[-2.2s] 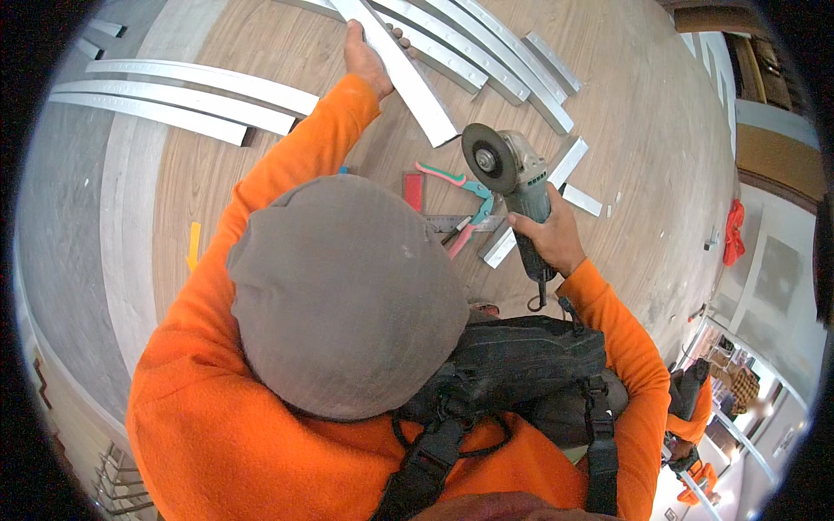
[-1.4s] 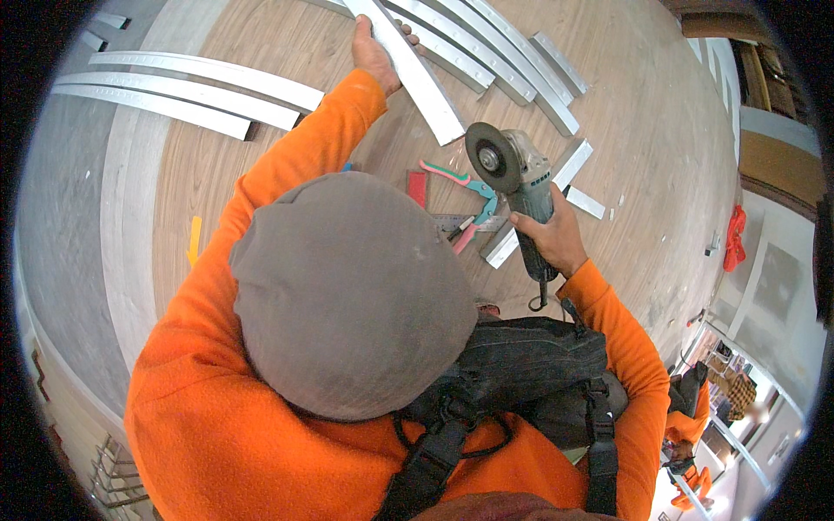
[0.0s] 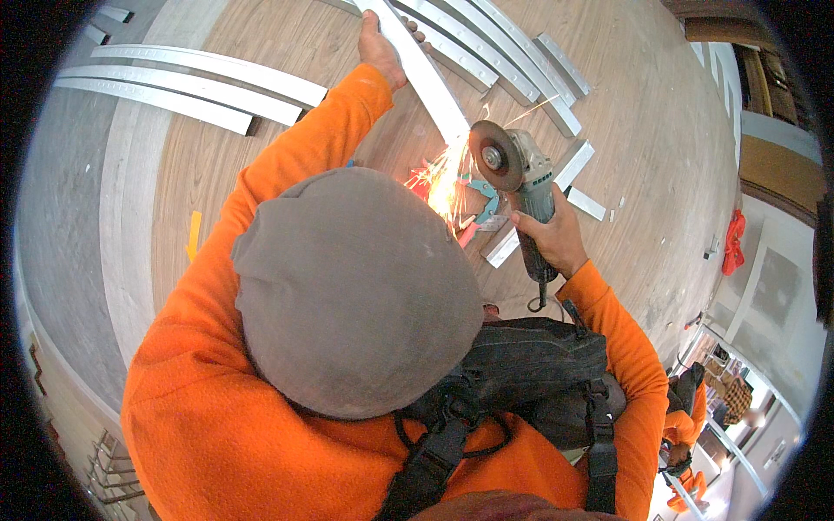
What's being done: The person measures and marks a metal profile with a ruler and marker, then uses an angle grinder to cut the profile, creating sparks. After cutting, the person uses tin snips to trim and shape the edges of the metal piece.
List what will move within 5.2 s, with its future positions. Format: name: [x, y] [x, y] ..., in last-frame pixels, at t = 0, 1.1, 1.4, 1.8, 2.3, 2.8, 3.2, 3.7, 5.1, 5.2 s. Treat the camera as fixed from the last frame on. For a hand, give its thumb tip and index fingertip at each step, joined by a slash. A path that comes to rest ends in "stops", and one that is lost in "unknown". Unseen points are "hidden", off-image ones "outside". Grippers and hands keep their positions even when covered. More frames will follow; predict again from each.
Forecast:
angle grinder: [532, 194] [528, 185] [559, 184] [607, 219] [599, 279] stops
silver metal profile: [397, 40] [400, 40] [384, 41] [360, 42] [220, 52] [169, 102] [168, 109] [165, 75] stops
long silver metal profile: [433, 18] [433, 18] [433, 18] [433, 18] [433, 18] [433, 18] [433, 18] [438, 11] [445, 116] [448, 121]
black marker with white cap: [465, 224] [465, 224] [465, 224] [465, 224] [465, 224] [465, 224] [465, 224] [465, 224] [465, 224] [454, 253]
left hand: [363, 16]/[407, 20] [365, 19]/[409, 24] [349, 25]/[394, 24] [337, 24]/[372, 28] [234, 109]/[242, 116] [324, 214]/[317, 218] [330, 215]/[324, 219] [391, 3]/outside [371, 59]/[363, 74] [372, 78]/[353, 100]
right hand: [514, 216]/[528, 185] [509, 206]/[526, 179] [542, 197]/[567, 167] [597, 219]/[599, 216] [608, 278]/[591, 267] [598, 274]/[584, 269] [595, 275]/[581, 273] [597, 293]/[595, 297] [443, 242]/[438, 232] [431, 238]/[429, 230]

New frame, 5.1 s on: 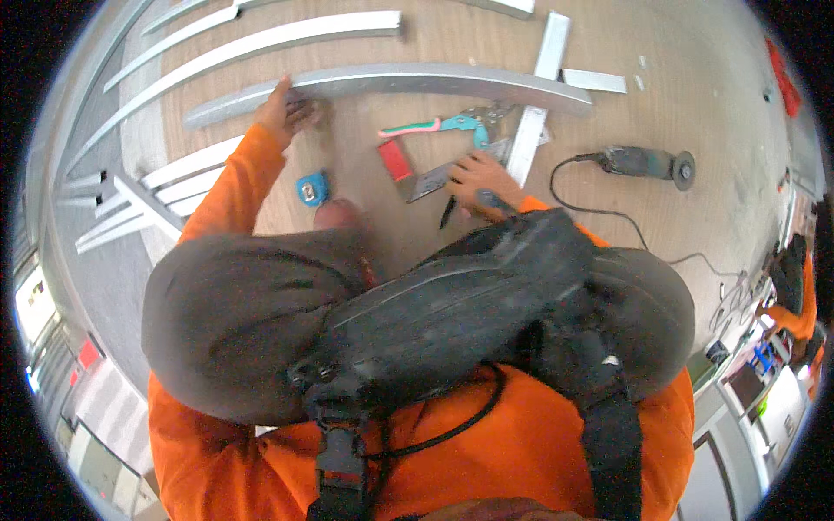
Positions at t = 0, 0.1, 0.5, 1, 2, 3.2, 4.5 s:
long silver metal profile: [384, 78] [389, 82] [320, 64] stops
try square ruler with red handle: [427, 182] [427, 182] [435, 182] [392, 199] [488, 68] [484, 62] [561, 63]
black marker with white cap: [448, 211] [449, 211] [533, 184] [641, 154] [694, 168] [631, 76] [607, 115]
teal and pink tin snips: [473, 125] [473, 125] [473, 125] [490, 128] [501, 49] stops
left hand: [289, 78]/[299, 90] [297, 93]/[303, 118] [375, 181]/[399, 169] [309, 235]/[308, 199] [404, 77]/[462, 63] [401, 66]/[462, 57] [548, 59]/[523, 54]
right hand: [458, 196]/[450, 187] [448, 196]/[443, 189] [463, 182]/[465, 168] [597, 145]/[590, 146] [686, 158]/[669, 136] [587, 69]/[583, 64] [549, 92]/[539, 107]

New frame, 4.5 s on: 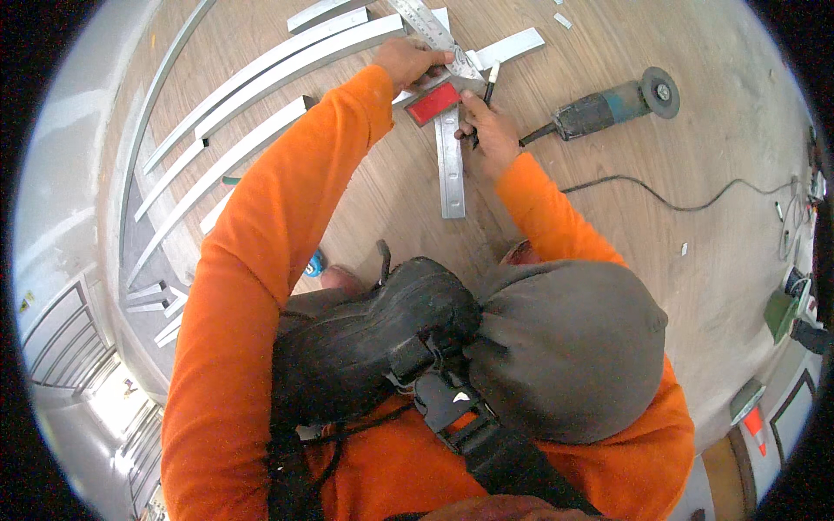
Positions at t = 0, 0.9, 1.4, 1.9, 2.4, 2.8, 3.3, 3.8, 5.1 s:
long silver metal profile: [222, 208] [222, 208] [222, 208] [222, 208] [222, 208] [222, 208] [222, 208] [250, 193] [240, 201]
try square ruler with red handle: [450, 59] [452, 71] [458, 67] [460, 68] [458, 68] [458, 67] [458, 68] [450, 86] [447, 74]
black marker with white cap: [487, 94] [479, 100] [524, 109] [524, 67] [504, 60] [502, 61] [525, 94] [499, 106] [491, 99]
left hand: [451, 58]/[434, 64] [444, 58]/[441, 49] [452, 54]/[448, 48] [453, 56]/[449, 50] [452, 56]/[448, 48] [447, 55]/[445, 51] [454, 56]/[449, 51] [421, 106]/[412, 72] [437, 57]/[432, 51]
right hand: [462, 92]/[464, 111] [450, 104]/[457, 115] [519, 90]/[494, 102] [502, 56]/[496, 57] [480, 57]/[483, 50] [481, 60]/[479, 55] [502, 93]/[509, 105] [475, 107]/[481, 129] [469, 96]/[456, 111]

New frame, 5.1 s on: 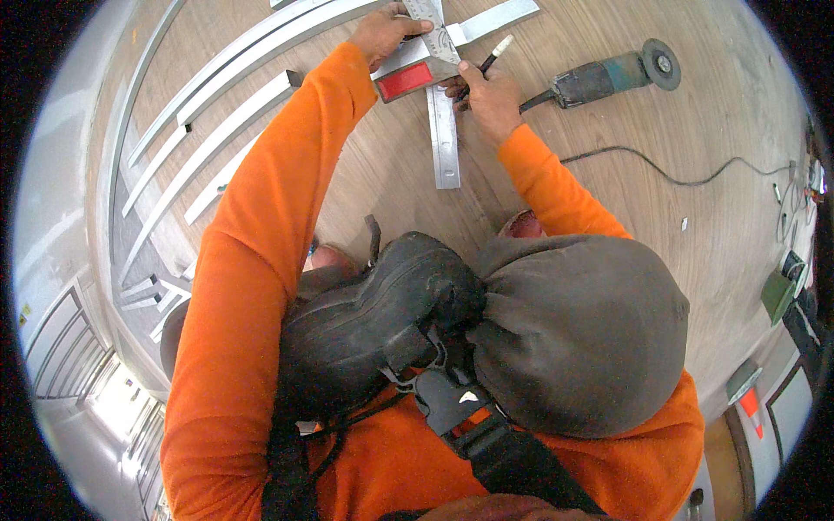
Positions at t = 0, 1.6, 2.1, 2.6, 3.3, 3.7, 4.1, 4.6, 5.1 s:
long silver metal profile: [222, 180] [213, 189] [216, 183] [231, 173] [230, 172] [230, 172] [230, 172] [213, 194] [239, 176]
try square ruler with red handle: [438, 42] [438, 43] [438, 59] [437, 57] [442, 58] [442, 59] [441, 59] [437, 71] [442, 71]
black marker with white cap: [485, 66] [478, 63] [481, 87] [475, 87] [505, 44] [503, 60] [480, 84] [474, 101] [475, 109]
left hand: [428, 25]/[421, 20] [419, 45]/[408, 35] [408, 82]/[408, 47] [435, 41]/[427, 39] [434, 41]/[432, 36] [435, 41]/[434, 38] [436, 44]/[427, 43] [414, 82]/[410, 50] [442, 63]/[432, 56]
right hand: [462, 63]/[449, 79] [454, 69]/[464, 87] [461, 90]/[459, 106] [454, 86]/[446, 100] [485, 39]/[485, 42] [473, 56]/[483, 60] [462, 85]/[476, 104] [460, 100]/[453, 118] [458, 100]/[447, 118]

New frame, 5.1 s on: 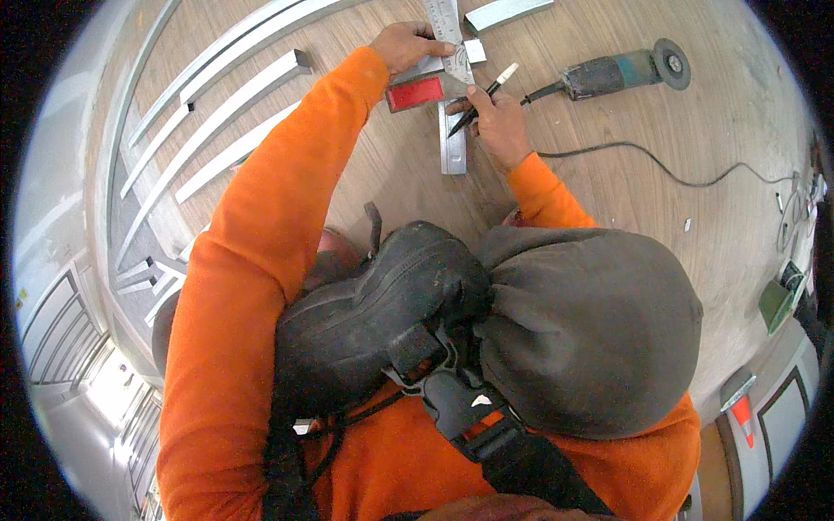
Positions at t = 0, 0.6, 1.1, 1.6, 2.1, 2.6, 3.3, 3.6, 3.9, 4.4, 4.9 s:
angle grinder: [623, 72] [623, 72] [623, 72] [623, 72] [623, 72] [623, 72] [623, 72] [623, 72] [623, 72] [610, 61] [583, 45]
long silver metal profile: [241, 147] [238, 146] [238, 146] [238, 146] [411, 55] [319, 98] stops
try square ruler with red handle: [453, 56] [456, 54] [461, 55] [459, 53] [391, 42] [369, 28] stops
black marker with white cap: [485, 96] [487, 91] [510, 48] [530, 70] [484, 76] [343, 92] [279, 113] [365, 113] [339, 260] stops
left hand: [454, 48]/[444, 42] [456, 46]/[448, 38] [460, 46]/[450, 36] [455, 42]/[451, 38] [385, 20]/[370, 24] [325, 95]/[319, 89] [335, 113]/[341, 116] [355, 138]/[350, 135] [343, 170]/[345, 148] [559, 133]/[542, 89] [577, 152]/[555, 103]
right hand: [469, 85]/[456, 103] [479, 78]/[467, 95] [497, 42]/[496, 38] [509, 61]/[505, 66] [487, 84]/[494, 96] [410, 80]/[422, 79] [371, 55]/[371, 57] [390, 93]/[382, 107] [558, 94]/[567, 106] [582, 58]/[578, 62] [601, 52]/[561, 46]

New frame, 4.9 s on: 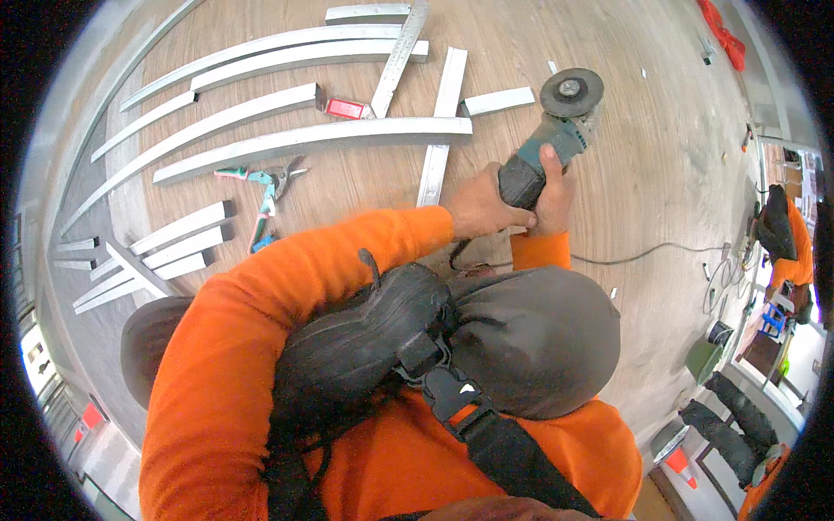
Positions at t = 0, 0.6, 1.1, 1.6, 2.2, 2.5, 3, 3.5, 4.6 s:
angle grinder: [550, 143] [560, 161] [562, 140] [570, 124] [590, 77] [508, 119] [456, 164] [456, 164] [446, 154]
long silver metal profile: [310, 137] [310, 137] [310, 137] [306, 130] [223, 75] [235, 86] [290, 89] stops
left hand: [530, 225]/[517, 185] [544, 222]/[524, 193] [536, 203]/[514, 167] [347, 117]/[349, 132] [223, 69]/[234, 75] [247, 69]/[261, 79] [252, 67]/[268, 71] stops
right hand: [563, 151]/[533, 142] [583, 174]/[552, 149] [548, 153]/[530, 149] [557, 132]/[549, 135] [579, 85]/[571, 88] [494, 139]/[500, 123] [442, 190]/[451, 150] [441, 193]/[451, 152] [432, 184]/[438, 141]

